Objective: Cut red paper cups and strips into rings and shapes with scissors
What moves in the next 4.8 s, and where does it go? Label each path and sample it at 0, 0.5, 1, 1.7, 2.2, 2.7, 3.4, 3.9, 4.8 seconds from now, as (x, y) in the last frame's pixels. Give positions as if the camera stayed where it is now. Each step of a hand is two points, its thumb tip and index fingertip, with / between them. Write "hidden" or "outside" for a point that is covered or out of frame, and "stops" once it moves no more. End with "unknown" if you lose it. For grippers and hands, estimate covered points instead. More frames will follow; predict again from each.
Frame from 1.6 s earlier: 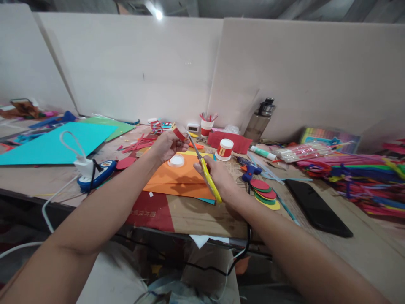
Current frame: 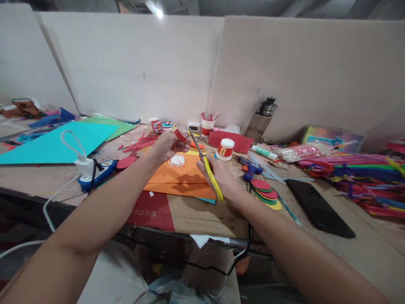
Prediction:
yellow-handled scissors: (206, 163) (206, 163) (208, 171) (218, 173) stops
red paper cup ring: (180, 135) (182, 135) (179, 144) (200, 158) (201, 154) (196, 152) (165, 146) (170, 150) (178, 158)
white paper cup bottom: (178, 159) (178, 159) (178, 159) (178, 159) (178, 159) (178, 159) (178, 159) (178, 159) (183, 168)
left hand: (188, 135)/(188, 136) (190, 138)/(189, 139) (183, 144)/(180, 141) (195, 145)/(195, 147) (198, 138)/(199, 144) (204, 159)/(207, 146) (171, 148)/(173, 140) (175, 153)/(176, 146) (179, 163)/(182, 155)
right hand: (197, 164)/(206, 169) (196, 163)/(204, 170) (208, 173)/(212, 172) (206, 159)/(203, 159) (206, 158)/(205, 161) (206, 160)/(203, 156) (200, 171)/(199, 164) (192, 183)/(190, 168) (188, 188)/(182, 175)

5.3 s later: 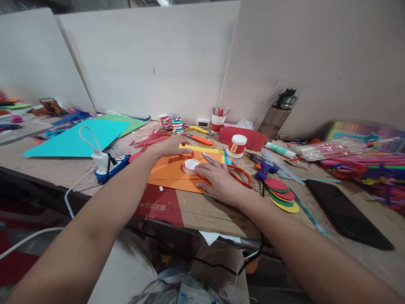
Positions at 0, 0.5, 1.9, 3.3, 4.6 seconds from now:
red paper cup ring: (187, 154) (188, 151) (185, 155) (179, 157) (177, 158)
left hand: (192, 151)/(192, 146) (192, 154)/(193, 149) (186, 157)/(191, 155) (178, 164)/(188, 152) (183, 158)/(187, 151)

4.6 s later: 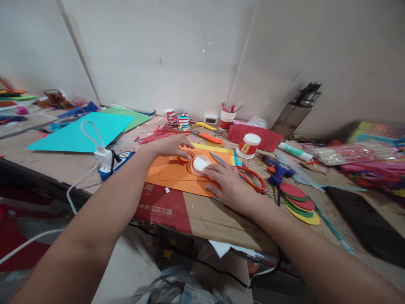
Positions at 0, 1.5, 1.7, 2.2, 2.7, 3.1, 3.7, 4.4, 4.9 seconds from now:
white paper cup bottom: (201, 163) (201, 163) (201, 163) (203, 159) (185, 153) (185, 153) (193, 144) (203, 143) (190, 146)
left hand: (190, 157)/(194, 150) (182, 133)/(181, 137) (181, 128)/(179, 132) (194, 143)/(195, 143) (180, 123)/(179, 129) (181, 124)/(180, 129) (185, 128)/(182, 132) (191, 149)/(185, 149) (186, 146)/(180, 153)
right hand: (206, 184)/(200, 175) (200, 168)/(205, 165) (201, 168)/(205, 164) (204, 159)/(206, 164) (188, 153)/(189, 156) (189, 154)/(188, 157) (195, 146)/(196, 150) (205, 146)/(205, 149) (192, 149)/(192, 152)

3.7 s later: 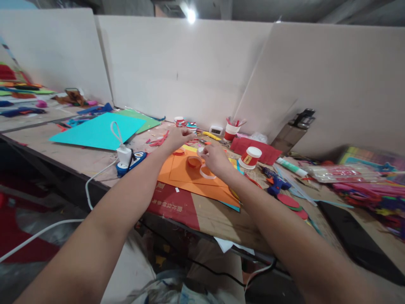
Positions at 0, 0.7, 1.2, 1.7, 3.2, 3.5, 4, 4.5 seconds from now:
white paper cup bottom: (201, 151) (211, 151) (199, 152) (192, 157) stops
thin white paper cup ring: (208, 172) (208, 172) (208, 172) hidden (196, 143) (178, 146) (179, 150) hidden
left hand: (196, 136)/(193, 139) (200, 155)/(194, 155) (195, 152)/(189, 157) (190, 149)/(186, 154) (191, 145)/(192, 145) (179, 148)/(179, 148) (182, 152)/(180, 151) (198, 149)/(196, 147)
right hand: (203, 153)/(203, 157) (212, 154)/(212, 156) (200, 155)/(200, 158) (195, 160)/(194, 162) (218, 162)/(218, 165) (216, 165)/(215, 168) (214, 169)/(214, 171) (217, 165)/(216, 166)

